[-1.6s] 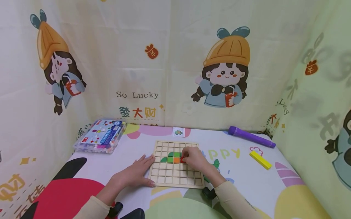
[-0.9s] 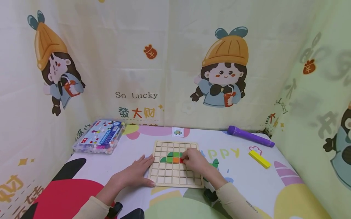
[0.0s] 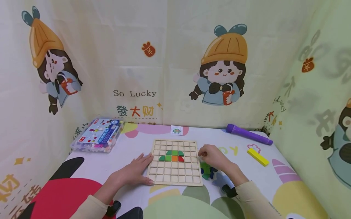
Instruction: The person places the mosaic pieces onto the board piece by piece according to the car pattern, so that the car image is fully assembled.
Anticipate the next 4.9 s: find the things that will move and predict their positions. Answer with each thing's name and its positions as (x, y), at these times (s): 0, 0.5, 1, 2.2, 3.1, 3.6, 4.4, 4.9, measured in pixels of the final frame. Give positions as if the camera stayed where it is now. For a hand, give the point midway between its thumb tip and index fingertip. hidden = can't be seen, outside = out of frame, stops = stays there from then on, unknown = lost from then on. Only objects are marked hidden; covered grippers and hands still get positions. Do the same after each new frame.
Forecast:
dark green quarter-circle tile: (214, 160) (214, 160) (215, 160) (218, 162) (208, 159) (196, 158) (187, 160) (188, 159)
right hand: (201, 158) (213, 160) (215, 161) (218, 165) (209, 161) (195, 159) (187, 161) (191, 162)

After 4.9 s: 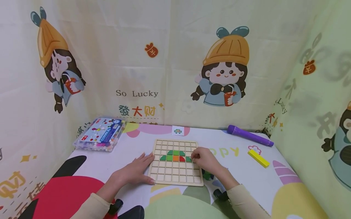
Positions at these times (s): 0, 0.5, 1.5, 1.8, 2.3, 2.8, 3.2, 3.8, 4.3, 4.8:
dark green quarter-circle tile: hidden hidden (214, 164) (214, 164) (208, 162) (194, 164) (183, 163) (166, 164) (162, 163) (162, 163)
right hand: (192, 162) (205, 162) (214, 166) (216, 166) (209, 163) (194, 166) (183, 166) (165, 167) (161, 164) (162, 164)

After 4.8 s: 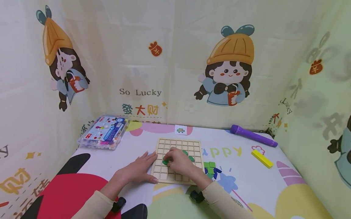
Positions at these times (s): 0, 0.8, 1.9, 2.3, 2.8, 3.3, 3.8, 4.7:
right hand: (165, 163) (165, 165) (166, 164) (170, 163) (188, 162) (205, 164) (204, 167) (207, 167)

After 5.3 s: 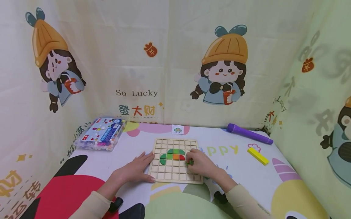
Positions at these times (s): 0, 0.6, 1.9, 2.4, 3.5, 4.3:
light green square tile: (190, 162) (174, 161) (169, 162) stops
right hand: (190, 167) (172, 167) (180, 164) (197, 163) (208, 166) (205, 165)

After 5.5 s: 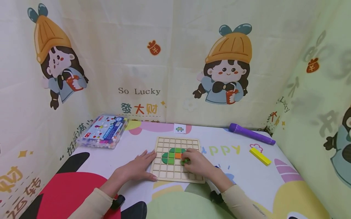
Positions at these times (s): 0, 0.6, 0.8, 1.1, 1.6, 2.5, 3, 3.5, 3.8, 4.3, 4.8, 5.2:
light green square tile: (185, 161) (179, 161) stops
light green square tile: hidden hidden hidden hidden hidden (210, 169) (210, 168) (211, 165) (208, 164) (199, 163) (189, 162) (185, 161)
right hand: (183, 165) (176, 165) (176, 164) (181, 165) (193, 164) (209, 171) (210, 171) (210, 170) (207, 168) (199, 167) (189, 167) (186, 166)

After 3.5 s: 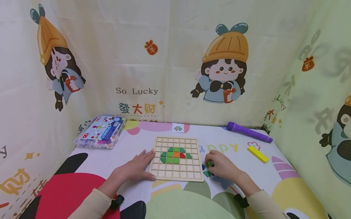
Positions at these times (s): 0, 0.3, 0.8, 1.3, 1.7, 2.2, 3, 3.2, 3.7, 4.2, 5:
light green square tile: (209, 164) (206, 163) (197, 162) (188, 161) (183, 160) stops
dark green quarter-circle tile: (207, 173) (207, 173) (207, 173) (207, 173) (207, 173) (207, 173) (207, 173) (207, 173) (207, 172) (208, 170) (194, 161)
right hand: (208, 169) (205, 167) (198, 166) (188, 166) (184, 165) (184, 164) (200, 169) (203, 173) (206, 176) (206, 175) (192, 166)

